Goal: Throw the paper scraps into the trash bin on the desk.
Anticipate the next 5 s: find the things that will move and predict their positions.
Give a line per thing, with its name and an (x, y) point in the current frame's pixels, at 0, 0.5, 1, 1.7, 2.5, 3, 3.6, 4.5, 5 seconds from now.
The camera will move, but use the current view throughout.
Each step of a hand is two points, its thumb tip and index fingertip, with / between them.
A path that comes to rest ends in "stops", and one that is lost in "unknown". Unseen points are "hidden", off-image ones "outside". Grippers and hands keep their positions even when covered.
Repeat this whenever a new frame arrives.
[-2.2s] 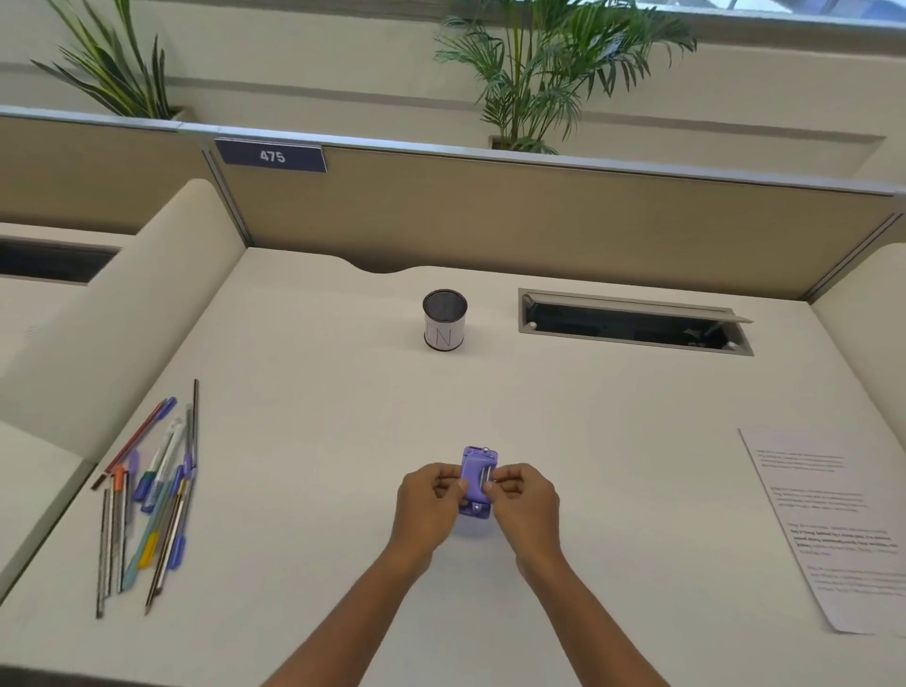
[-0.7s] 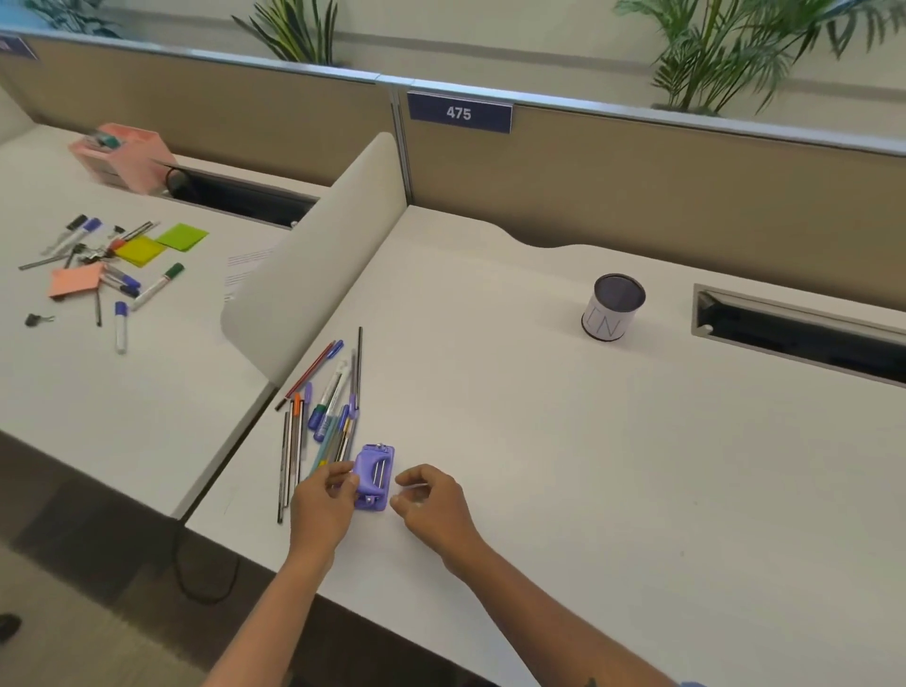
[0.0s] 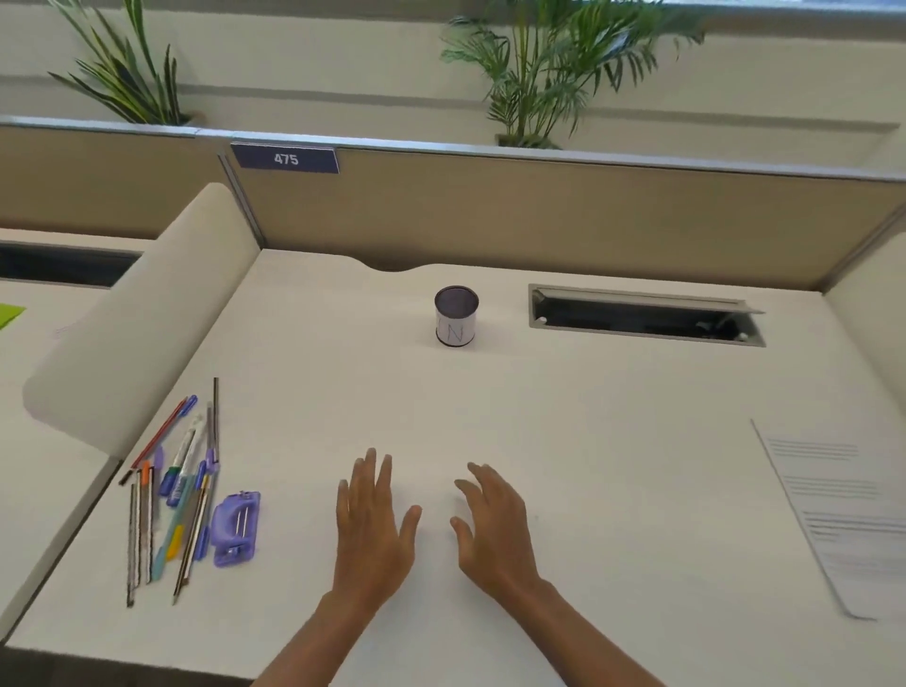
left hand: (412, 505)/(385, 458) (500, 509)/(475, 461) (495, 509)/(470, 464) (500, 512)/(470, 465) stops
right hand: (457, 522)/(459, 486) (564, 527)/(576, 490) (546, 525)/(551, 509) (549, 482)/(551, 474) (568, 490)/(549, 486) (569, 499)/(549, 489) (582, 462)/(566, 448) (474, 289)/(466, 286) (492, 313)/(493, 314)

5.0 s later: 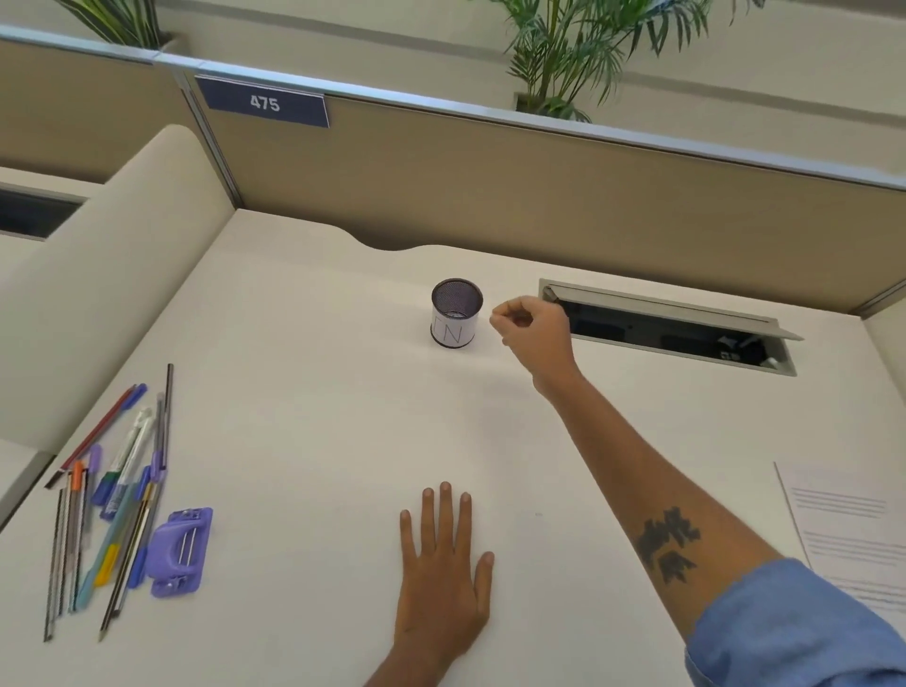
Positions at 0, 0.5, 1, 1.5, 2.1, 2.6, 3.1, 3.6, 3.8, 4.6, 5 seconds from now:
right hand: (498, 323)/(499, 323) (580, 534)/(576, 537) (545, 521)/(544, 527) (550, 513)/(542, 523) (552, 507)/(543, 500) (514, 300)/(512, 306) (468, 290)/(466, 286) (551, 400)/(552, 400) (577, 500)/(571, 499) (552, 514)/(542, 521) (558, 531)/(541, 518)

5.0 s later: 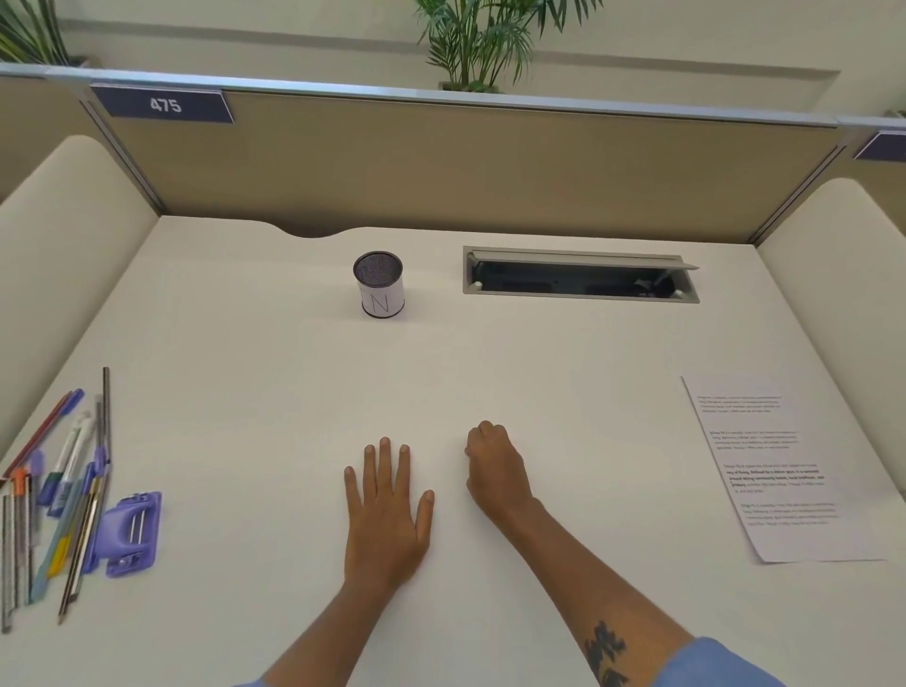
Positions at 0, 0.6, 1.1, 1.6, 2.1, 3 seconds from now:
right hand: (491, 463)/(475, 454) (491, 447)/(479, 451) (476, 498)/(478, 485) outside/(490, 637) outside (424, 302)/(428, 315)

